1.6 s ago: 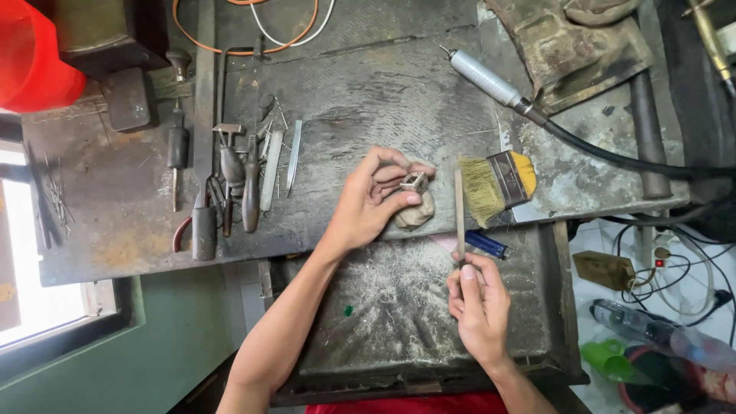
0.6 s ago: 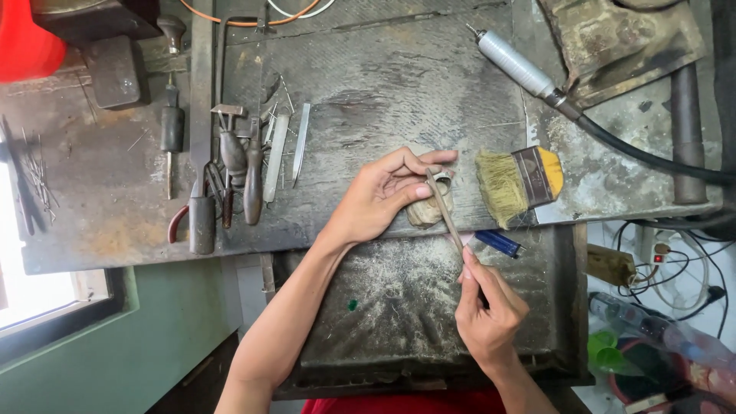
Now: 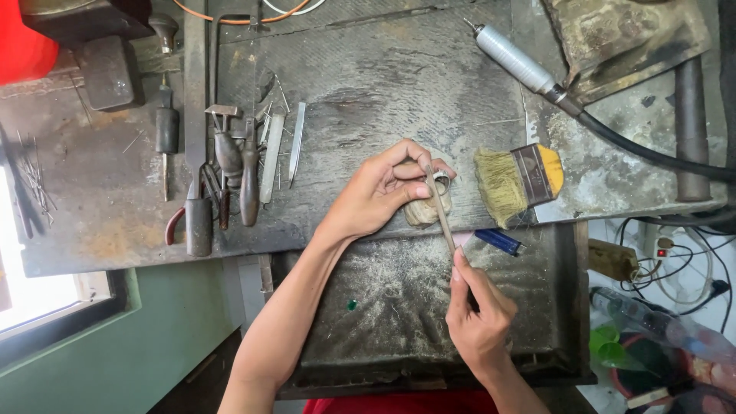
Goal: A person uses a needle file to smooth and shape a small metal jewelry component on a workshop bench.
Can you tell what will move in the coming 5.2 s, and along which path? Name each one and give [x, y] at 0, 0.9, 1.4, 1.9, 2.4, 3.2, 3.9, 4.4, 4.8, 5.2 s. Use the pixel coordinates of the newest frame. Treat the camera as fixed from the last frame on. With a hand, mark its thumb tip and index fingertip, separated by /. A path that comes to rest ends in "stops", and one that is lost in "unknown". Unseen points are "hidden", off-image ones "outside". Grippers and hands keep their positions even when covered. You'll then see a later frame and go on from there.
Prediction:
needle file: [444, 223] [445, 231] [446, 225] [440, 209] [439, 198] [446, 226] [427, 159] [425, 152] [423, 157] [439, 190]
right hand: [454, 269]/[455, 253] [451, 271]/[456, 255] [450, 268]/[455, 257] [447, 256]/[451, 242] [447, 248]/[452, 232] [458, 268]/[451, 254] [449, 225]/[440, 213] [447, 220]/[436, 207] [448, 225]/[438, 213] [455, 242]/[445, 232]

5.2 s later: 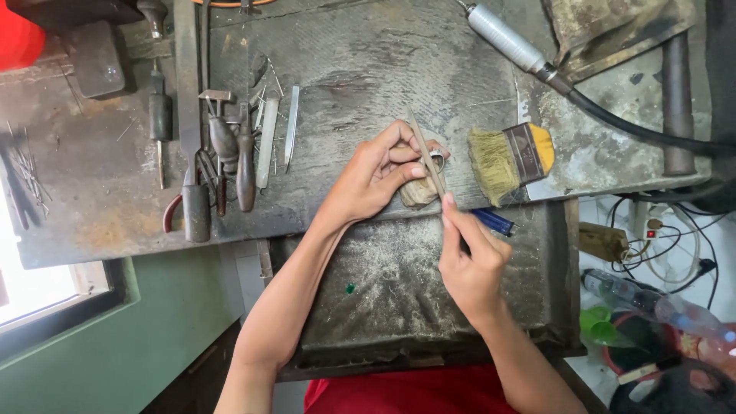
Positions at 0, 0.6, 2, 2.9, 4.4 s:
needle file: [432, 168] [421, 145] [432, 177] [432, 180] [443, 190]
right hand: [449, 218]/[440, 209] [443, 202]/[432, 194] [446, 222]/[439, 213] [446, 226]/[437, 222] [458, 233]/[446, 230]

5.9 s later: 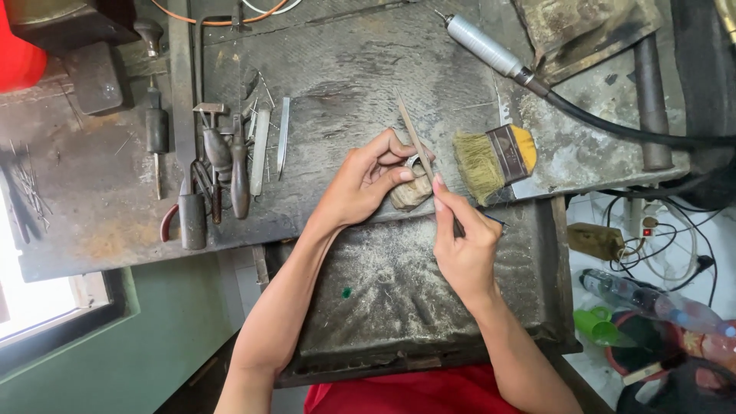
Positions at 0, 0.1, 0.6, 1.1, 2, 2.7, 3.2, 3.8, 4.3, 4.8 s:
needle file: [421, 153] [426, 184] [427, 186] [423, 167] [437, 194] [429, 184] [421, 150] [429, 190] [430, 180] [421, 150]
left hand: [416, 172]/[408, 161] [420, 172]/[413, 159] [416, 172]/[408, 162] [417, 172]/[412, 159] [422, 182]/[412, 161] stops
right hand: [443, 202]/[431, 196] [443, 224]/[432, 217] [448, 229]/[436, 223] [446, 217]/[434, 211] [454, 239]/[457, 221] [449, 226]/[438, 221] [443, 199]/[430, 197] [447, 231]/[435, 228] [449, 223]/[436, 221] [446, 201]/[433, 197]

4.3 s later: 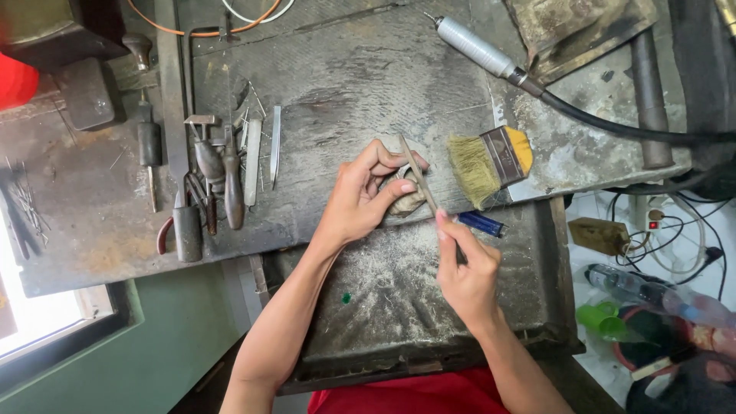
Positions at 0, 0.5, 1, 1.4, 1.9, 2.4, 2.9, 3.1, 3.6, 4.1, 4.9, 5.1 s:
needle file: [422, 185] [411, 155] [412, 159] [409, 147] [452, 201] [433, 206] [432, 201] [417, 166] [422, 176] [430, 199] [409, 143] [436, 219]
right hand: [442, 229]/[429, 227] [438, 207]/[425, 202] [438, 212]/[425, 208] [443, 200]/[432, 182] [463, 251]/[466, 228] [449, 256]/[452, 237] [446, 247]/[445, 231] [440, 220]/[430, 205] [444, 228]/[435, 211] [444, 246]/[440, 228] [435, 204]/[426, 183] [450, 254]/[442, 237]

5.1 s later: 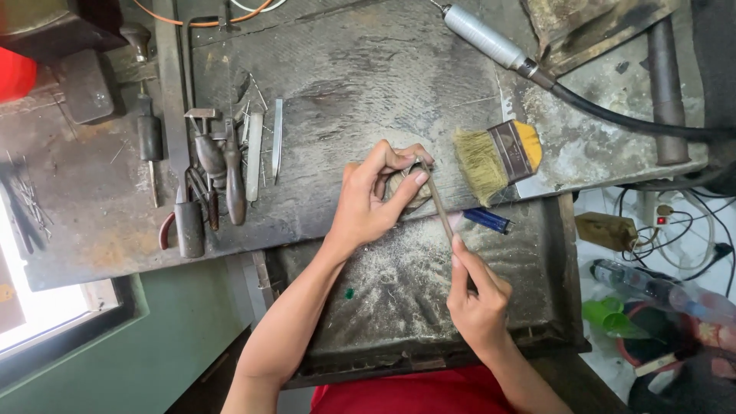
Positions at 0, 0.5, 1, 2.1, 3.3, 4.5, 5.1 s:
needle file: [443, 215] [456, 159] [446, 211] [436, 193] [426, 182] [428, 196] [415, 161]
right hand: [456, 251]/[449, 233] [471, 224]/[469, 197] [459, 260]/[465, 239] [460, 242]/[452, 223] [448, 232]/[438, 215] [452, 239]/[443, 221] [443, 218]/[434, 199]

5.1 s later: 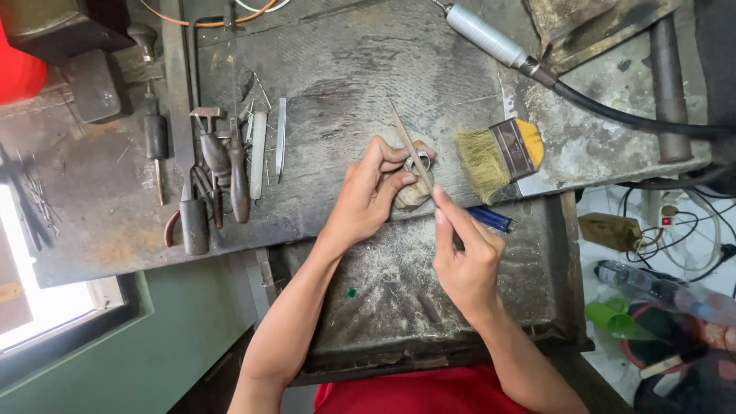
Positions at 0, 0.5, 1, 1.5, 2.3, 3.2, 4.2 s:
small silver ring: [417, 163] [418, 162] [418, 165] [421, 161] [416, 159] [417, 166] [420, 200]
needle file: [415, 158] [423, 191] [415, 159] [422, 180] [424, 157] [470, 138] [418, 158]
left hand: [421, 172]/[410, 161] [422, 173]/[409, 165] [424, 173]/[413, 162] [423, 172]/[410, 162] [426, 172]/[412, 163] [414, 176]/[406, 150] [408, 189]/[430, 180]
right hand: [444, 214]/[434, 196] [446, 234]/[438, 215] [440, 214]/[434, 193] [441, 226]/[434, 204] [447, 213]/[438, 193] [467, 210]/[478, 178] [420, 206]/[423, 207]

